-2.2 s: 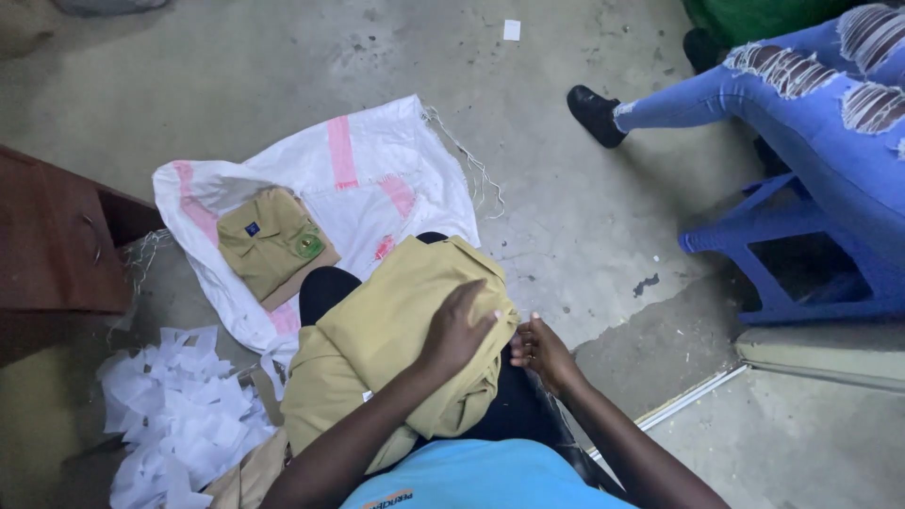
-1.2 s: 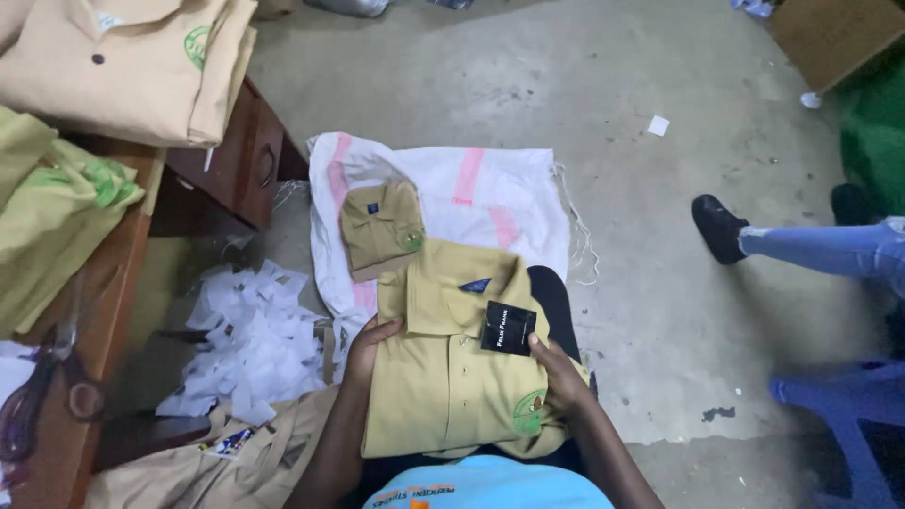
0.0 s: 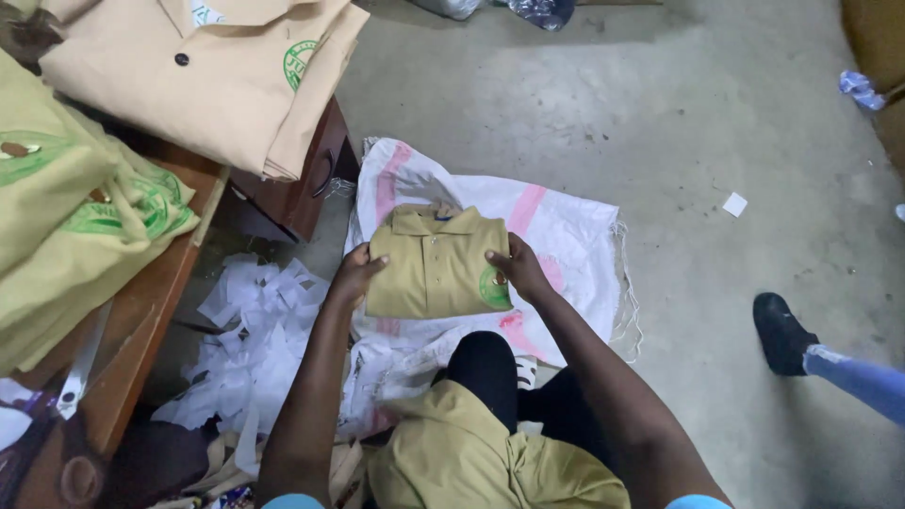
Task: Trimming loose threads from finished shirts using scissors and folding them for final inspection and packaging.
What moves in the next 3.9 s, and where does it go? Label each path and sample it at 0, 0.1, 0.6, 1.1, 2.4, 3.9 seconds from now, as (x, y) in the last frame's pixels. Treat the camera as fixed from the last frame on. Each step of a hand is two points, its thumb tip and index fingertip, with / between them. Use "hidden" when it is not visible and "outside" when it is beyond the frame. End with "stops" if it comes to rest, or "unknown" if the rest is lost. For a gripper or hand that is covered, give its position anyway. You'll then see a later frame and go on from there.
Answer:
khaki polo shirt with green logo: (437, 264) (427, 247) (414, 242) stops
khaki polo shirt with embroidery backing: (474, 452) (474, 452) (474, 452) (521, 493) (524, 407) (607, 469)
left hand: (391, 257)/(387, 242) (387, 246)/(378, 231) (425, 372)/(436, 358) (430, 390)/(440, 378) (504, 481)/(482, 435) (461, 414)/(462, 407)
right hand: (486, 254)/(490, 247) (475, 242)/(483, 233) (539, 361)/(539, 353) (665, 453)/(666, 474) (581, 458)/(584, 428) (572, 437)/(544, 440)

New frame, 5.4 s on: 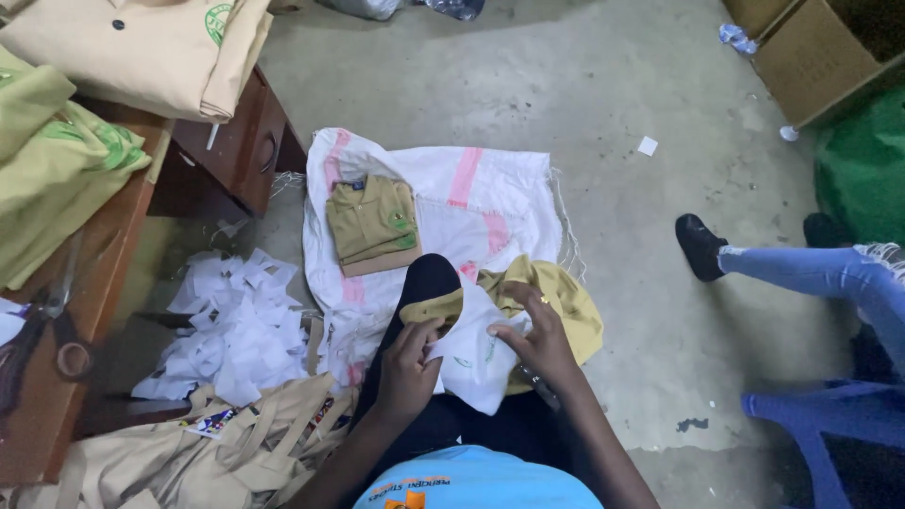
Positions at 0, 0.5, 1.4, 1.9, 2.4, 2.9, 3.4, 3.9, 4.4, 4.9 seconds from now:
khaki polo shirt with embroidery backing: (526, 318) (506, 317) (505, 319) (499, 318) (507, 311) (502, 317) (484, 318) (487, 319) stops
large black-handled scissors: (51, 318) (51, 318) (51, 318) (51, 318) (67, 303) (257, 361) (394, 436) (400, 430) (403, 431) (420, 419)
white backing sheet: (474, 349) (477, 367) (488, 339) (518, 332) (494, 338) (492, 344) (514, 339) (502, 361) (498, 373) (493, 384)
left hand: (431, 354)/(446, 326) (445, 375)/(456, 344) (452, 360)/(467, 340) (436, 385)/(445, 354) (81, 343)/(35, 355) (257, 381)/(268, 363) (376, 477)/(378, 470) (387, 465)/(378, 459) (383, 471)/(372, 466) (388, 465)/(387, 447)
right hand: (492, 324)/(500, 296) (509, 324)/(508, 322) (534, 297)/(496, 318) (513, 316)/(519, 314) (507, 343)/(486, 335) (486, 340)/(499, 315) (523, 328)/(521, 311) (509, 351)/(508, 328) (508, 361)/(510, 345) (503, 370)/(502, 354)

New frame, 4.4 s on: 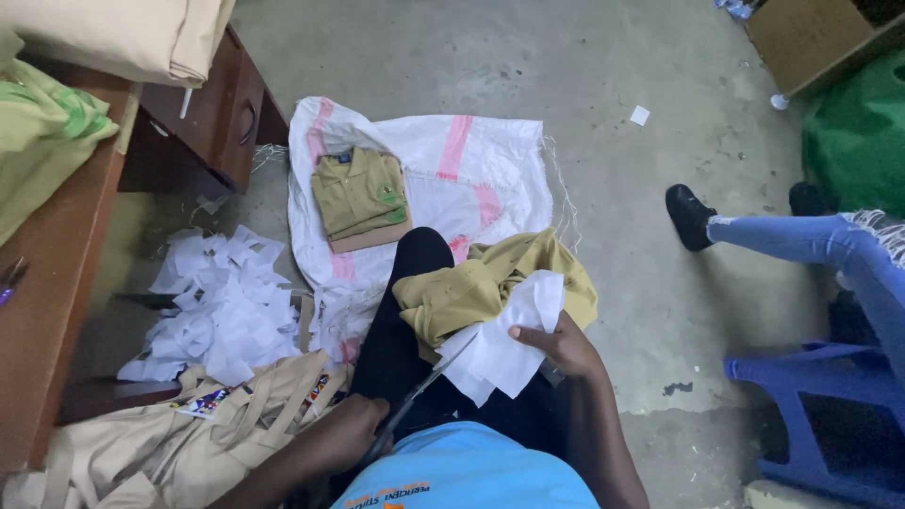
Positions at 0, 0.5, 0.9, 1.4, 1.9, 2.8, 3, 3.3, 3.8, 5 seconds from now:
large black-handled scissors: (407, 402) (424, 389) (433, 381) (438, 380) (442, 377) (442, 358) (448, 360) (457, 366) (454, 360) (449, 367)
white backing sheet: (502, 342) (498, 353) (498, 350) (492, 357) (493, 359) (517, 362) (532, 336) (528, 326) (510, 346) (549, 342)
left hand: (388, 440)/(377, 436) (393, 435)/(391, 418) (393, 419)/(393, 409) (401, 424)/(398, 414) (407, 419)/(403, 413) (392, 387)/(394, 379) (402, 395)/(402, 383) (428, 416)/(427, 400) (420, 412)/(418, 407) (419, 402)/(418, 387)
right hand: (512, 330)/(513, 315) (507, 339)/(506, 323) (505, 341)/(503, 320) (500, 355)/(503, 322) (486, 362)/(488, 342) (518, 320)/(497, 307) (531, 308)/(527, 304) (525, 319)/(519, 311) (503, 345)/(502, 337) (535, 326)/(535, 330)

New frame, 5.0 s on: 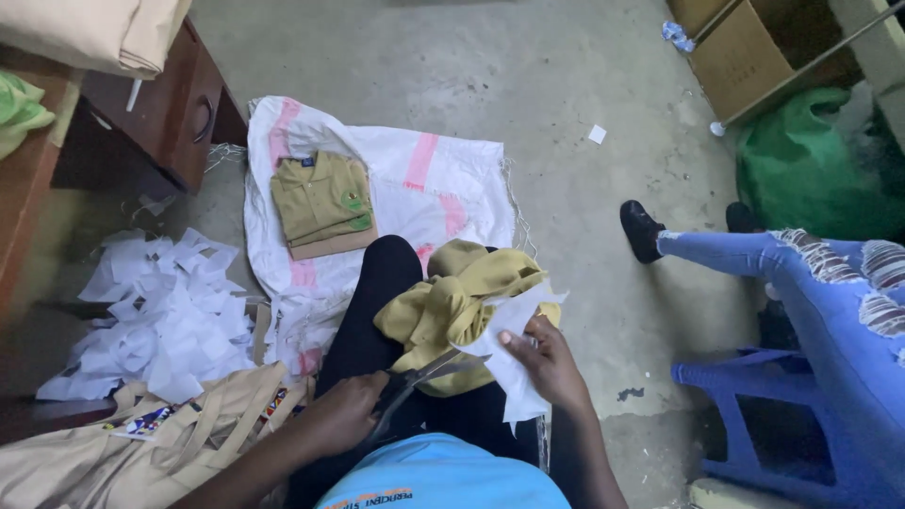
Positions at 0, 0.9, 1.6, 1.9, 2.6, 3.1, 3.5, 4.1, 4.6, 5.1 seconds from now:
khaki polo shirt with embroidery backing: (460, 304) (463, 305) (465, 305) (488, 307) (488, 307) (491, 310) (490, 308) (483, 305) (484, 324) (486, 317)
large black-handled scissors: (417, 378) (425, 380) (414, 367) (406, 376) (407, 394) (414, 387) (414, 380) (408, 380) (439, 378) (466, 389)
white backing sheet: (518, 351) (480, 372) (494, 377) (540, 358) (504, 385) (482, 395) (456, 395) (512, 374) (576, 330) (547, 403)
left hand: (386, 414)/(385, 399) (379, 414)/(380, 408) (356, 388)/(364, 384) (359, 412)/(362, 402) (354, 430)/(354, 422) (359, 422)/(359, 418) (367, 423)/(364, 414) (361, 415)/(360, 403) (406, 429)/(397, 425) (453, 428)/(448, 421)
right hand: (504, 335)/(504, 339) (465, 373)/(463, 368) (491, 340)/(471, 331) (532, 330)/(527, 326) (493, 362)/(490, 353) (470, 375)/(472, 361) (449, 380)/(459, 362) (514, 346)/(510, 328) (570, 325)/(573, 329) (541, 365)/(553, 350)

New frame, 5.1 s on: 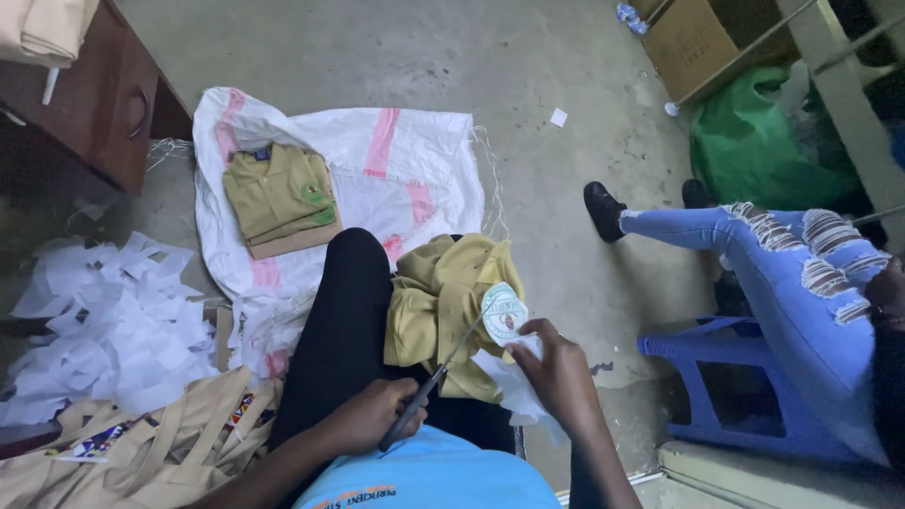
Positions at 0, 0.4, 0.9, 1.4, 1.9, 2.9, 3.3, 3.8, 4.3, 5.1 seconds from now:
khaki polo shirt with embroidery backing: (452, 304) (454, 309) (455, 294) (455, 294) (451, 296) (453, 299) (453, 299) (433, 294) (448, 314) (446, 318)
large black-handled scissors: (436, 378) (434, 363) (370, 410) (390, 372) (400, 358) (357, 319) (309, 289) (30, 353) (376, 294) (452, 298)
white backing sheet: (516, 385) (477, 422) (453, 371) (444, 377) (418, 396) (414, 368) (341, 351) hidden hidden hidden
left hand: (424, 418)/(419, 411) (424, 408)/(422, 402) (362, 446)/(348, 445) (357, 436)/(351, 422) (330, 420)/(352, 402) (389, 375)/(385, 356) (323, 330)/(327, 327) (44, 358)/(11, 397) (379, 324)/(372, 302) (442, 341)/(430, 320)
right hand: (508, 348)/(519, 332) (466, 407)/(460, 389) (451, 325)/(446, 325) (446, 324)/(442, 330) (422, 342)/(413, 341) (424, 330)/(420, 329) (360, 350)/(344, 318) (411, 304)/(401, 302) (471, 307)/(484, 308) (451, 335)/(470, 297)

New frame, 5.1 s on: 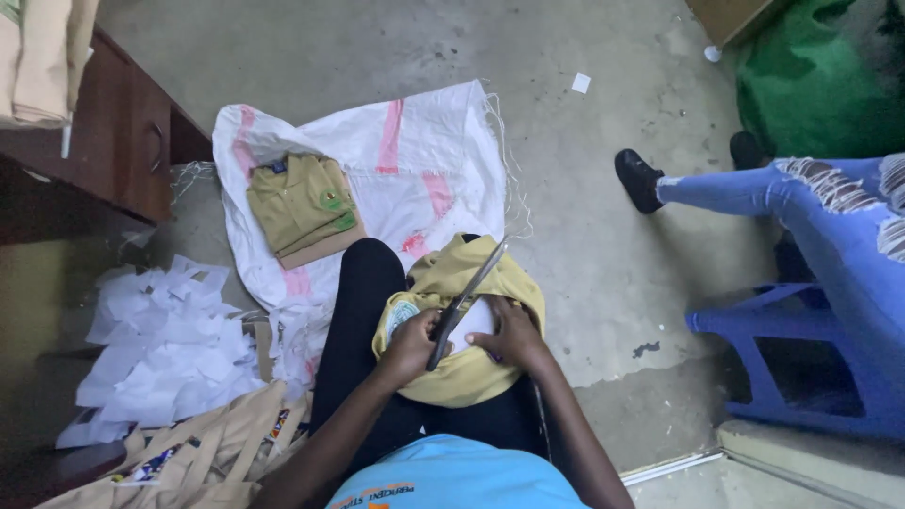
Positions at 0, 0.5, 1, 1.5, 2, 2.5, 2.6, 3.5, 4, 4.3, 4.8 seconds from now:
khaki polo shirt with embroidery backing: (460, 322) (443, 312) (450, 305) (406, 288) (416, 303) (418, 305) (421, 307) (427, 307) (439, 305) (428, 301) (430, 307)
large black-handled scissors: (464, 301) (250, 249) (325, 290) (397, 281) (333, 310) (353, 314) (358, 314) (325, 291) (170, 326) (194, 332) (89, 408)
long white backing strip: hidden (365, 285) (415, 333) (454, 341) (397, 350) (383, 353) (383, 353) (373, 337) (223, 333) (268, 350) hidden
left hand: (456, 347)/(444, 326) (347, 289)/(329, 278) (417, 337)/(400, 324) (423, 334)/(423, 319) (394, 340)/(386, 341) (410, 355)/(389, 346) (415, 354)/(397, 339) (347, 326)/(333, 320) (237, 344)/(222, 338) (249, 333)/(246, 331) (76, 393)/(60, 405)
right hand: (462, 343)/(482, 299) (446, 379)/(436, 355) (464, 277)/(456, 272) (483, 255)/(478, 264) (449, 359)/(454, 344) (411, 355)/(414, 343) (400, 352)/(406, 346) (464, 328)/(463, 324) (473, 354)/(473, 327) (450, 360)/(455, 334) (440, 361)/(453, 329)

